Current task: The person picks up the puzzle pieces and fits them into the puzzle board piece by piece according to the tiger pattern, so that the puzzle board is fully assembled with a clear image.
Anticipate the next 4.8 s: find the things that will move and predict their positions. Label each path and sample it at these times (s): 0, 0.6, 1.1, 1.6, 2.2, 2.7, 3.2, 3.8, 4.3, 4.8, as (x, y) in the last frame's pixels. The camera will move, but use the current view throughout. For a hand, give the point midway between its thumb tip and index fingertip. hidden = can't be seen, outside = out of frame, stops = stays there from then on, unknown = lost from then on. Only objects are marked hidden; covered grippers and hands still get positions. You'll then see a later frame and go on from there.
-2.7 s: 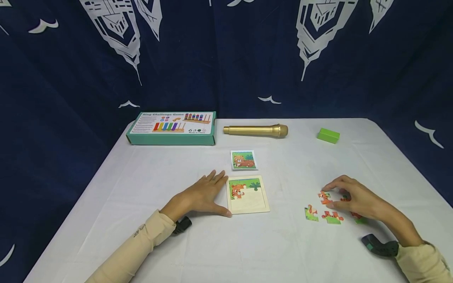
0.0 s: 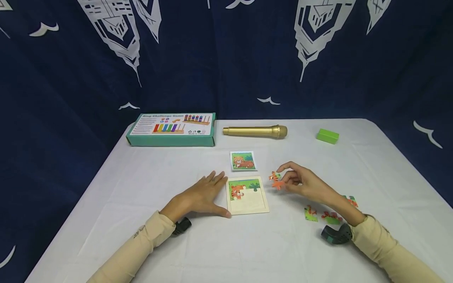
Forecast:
orange tiger cheek puzzle piece: (276, 181) (254, 187) (246, 193) stops
right hand: (287, 181) (263, 187) (255, 192) (254, 194) (253, 195) (254, 196) (259, 191) (322, 184) (351, 195) (351, 199)

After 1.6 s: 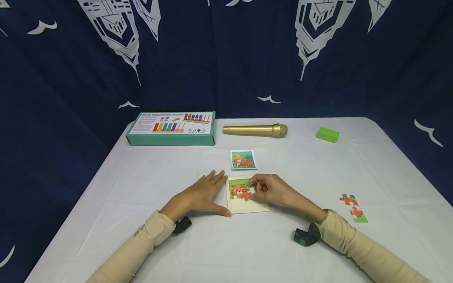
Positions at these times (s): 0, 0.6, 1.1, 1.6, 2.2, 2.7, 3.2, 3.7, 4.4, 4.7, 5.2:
orange and teal tiger back puzzle piece: (349, 200) (349, 200) (349, 200) (349, 200) (349, 200) (349, 200) (347, 199) (348, 201) (346, 194) (343, 184) (318, 173)
right hand: (254, 193) (253, 194) (254, 196) (259, 190) (323, 183) (352, 194) (352, 198) (355, 200) (356, 190) (352, 182) (328, 173)

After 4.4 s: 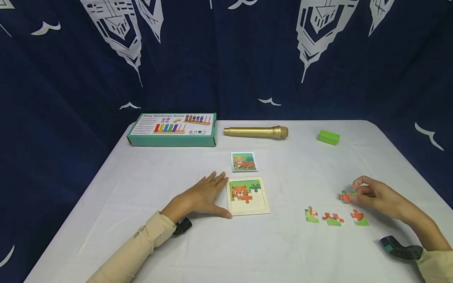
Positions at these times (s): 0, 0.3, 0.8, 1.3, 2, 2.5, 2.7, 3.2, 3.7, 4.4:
orange and teal tiger back puzzle piece: (348, 197) (344, 186) (319, 175) (287, 179) (261, 189) (257, 193) stops
right hand: (357, 193) (353, 184) (329, 175) (298, 179) (272, 188) (266, 192) (266, 193) (265, 195) (265, 196) (283, 191)

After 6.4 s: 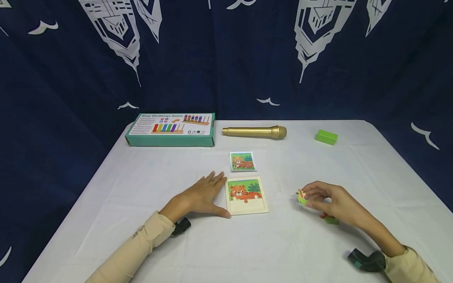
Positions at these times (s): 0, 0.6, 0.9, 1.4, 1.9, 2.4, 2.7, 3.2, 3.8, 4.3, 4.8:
green corner puzzle piece with tiger chest: (302, 197) (281, 189) (267, 190) (253, 194) (245, 196) (241, 199) (238, 201) (237, 204) stops
right hand: (309, 198) (288, 189) (275, 189) (260, 194) (253, 195) (250, 199) (247, 202) (245, 206) (245, 207) (245, 207) (265, 199)

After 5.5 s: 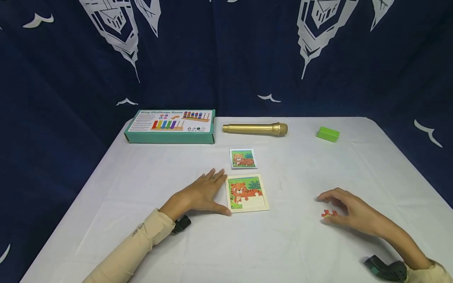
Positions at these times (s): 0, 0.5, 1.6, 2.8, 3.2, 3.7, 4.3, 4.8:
orange and green tiger legs edge puzzle piece: (331, 215) (332, 215) (331, 213) (329, 214) (324, 210) (315, 211) stops
right hand: (324, 211) (330, 215) (332, 213) (339, 215) (336, 210) (325, 208) (320, 211) (319, 211)

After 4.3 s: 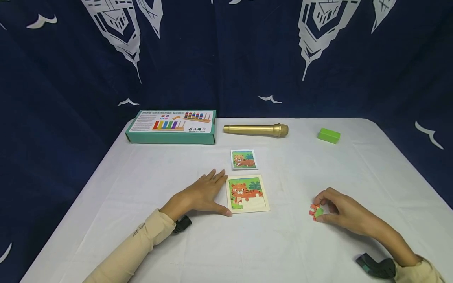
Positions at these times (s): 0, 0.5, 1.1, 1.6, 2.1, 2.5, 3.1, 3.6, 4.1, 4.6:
orange and green tiger legs edge puzzle piece: (317, 212) (317, 212) (316, 209) (315, 207) (313, 203) (308, 198) (303, 194) (300, 191) (295, 189) (289, 188)
right hand: (320, 212) (319, 212) (322, 207) (324, 202) (325, 202) (323, 198) (317, 195) (315, 194) (309, 192) (303, 191)

